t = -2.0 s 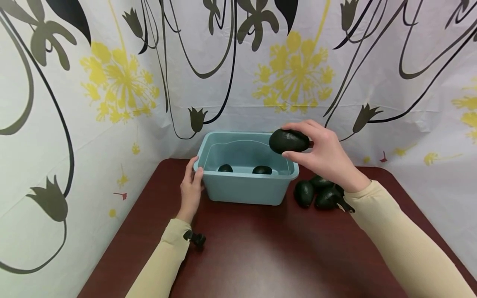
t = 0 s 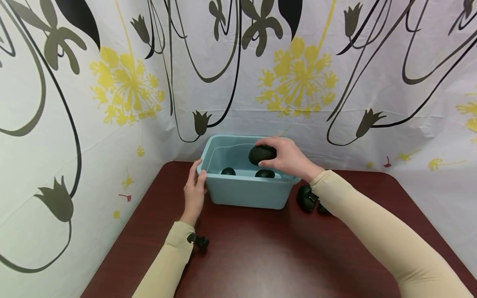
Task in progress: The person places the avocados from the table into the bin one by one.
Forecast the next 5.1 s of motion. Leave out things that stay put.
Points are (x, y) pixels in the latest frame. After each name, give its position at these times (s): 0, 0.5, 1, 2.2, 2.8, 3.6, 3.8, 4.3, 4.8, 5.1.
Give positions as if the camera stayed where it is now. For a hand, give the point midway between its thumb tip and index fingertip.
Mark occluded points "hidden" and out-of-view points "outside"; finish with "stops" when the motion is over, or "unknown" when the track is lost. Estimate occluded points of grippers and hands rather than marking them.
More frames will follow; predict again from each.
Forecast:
dark green avocado: (262, 155) (251, 174) hidden hidden hidden hidden hidden hidden hidden hidden
right hand: (261, 154) (263, 158) (270, 155) (311, 156) (325, 167) (335, 190) (335, 193) (331, 197) (329, 199) (330, 202)

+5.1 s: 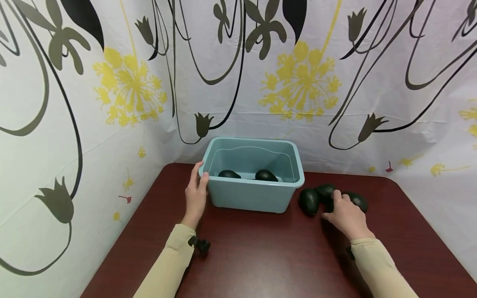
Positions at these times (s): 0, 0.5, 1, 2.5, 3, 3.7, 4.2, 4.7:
dark green avocado: (332, 206) (335, 204) (336, 203) (343, 190) (339, 185) (334, 178) (333, 173) (330, 165)
right hand: (332, 206) (334, 205) (337, 203) (343, 186) (338, 181) (333, 173) (330, 169) (328, 161)

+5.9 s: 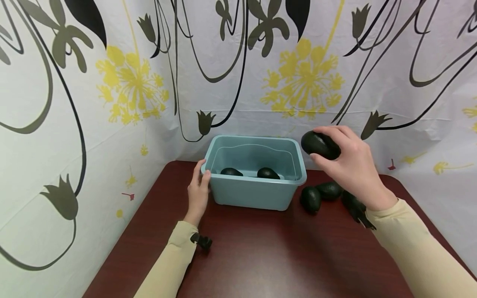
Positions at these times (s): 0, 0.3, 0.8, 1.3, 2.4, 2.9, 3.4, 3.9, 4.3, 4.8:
dark green avocado: (320, 146) (317, 141) (310, 138) (268, 174) stops
right hand: (318, 143) (313, 140) (306, 136) (296, 143) (311, 153) (320, 159) (323, 167) (321, 175) (319, 181) (316, 189)

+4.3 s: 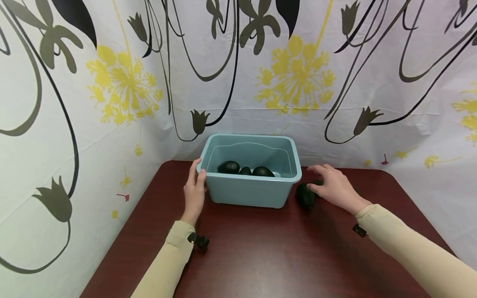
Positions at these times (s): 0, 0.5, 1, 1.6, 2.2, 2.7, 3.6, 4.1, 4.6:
dark green avocado: (306, 196) (306, 196) (306, 196) (303, 195) (302, 191) (305, 191) (315, 179) (322, 171) (323, 161)
right hand: (312, 178) (310, 185) (308, 190) (303, 190) (301, 187) (307, 187) (314, 177) (320, 168) (321, 158)

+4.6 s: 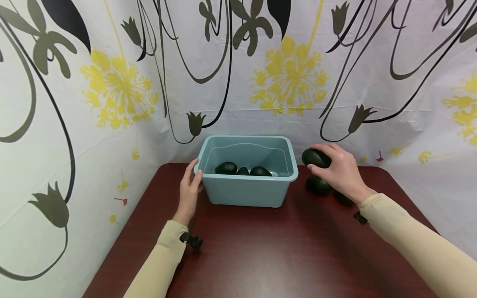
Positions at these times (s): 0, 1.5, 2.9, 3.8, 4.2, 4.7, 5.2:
dark green avocado: (317, 159) (298, 146) (264, 147) (261, 134) (263, 139) (269, 171) (269, 171)
right hand: (316, 157) (295, 144) (262, 146) (259, 133) (263, 138) (272, 135) (288, 133)

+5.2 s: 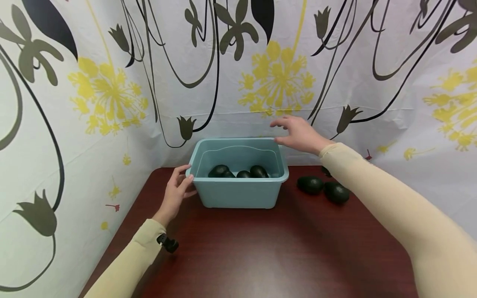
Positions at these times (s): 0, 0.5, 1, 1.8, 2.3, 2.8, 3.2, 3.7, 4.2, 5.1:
dark green avocado: (336, 193) (336, 193) (336, 193) (336, 193) (336, 193) (336, 191) (336, 190) (335, 189) (334, 192) (336, 178)
right hand: (276, 134) (290, 140) (301, 153) (322, 173) (333, 183) (337, 190) (336, 189) (335, 188) (333, 190) (335, 176)

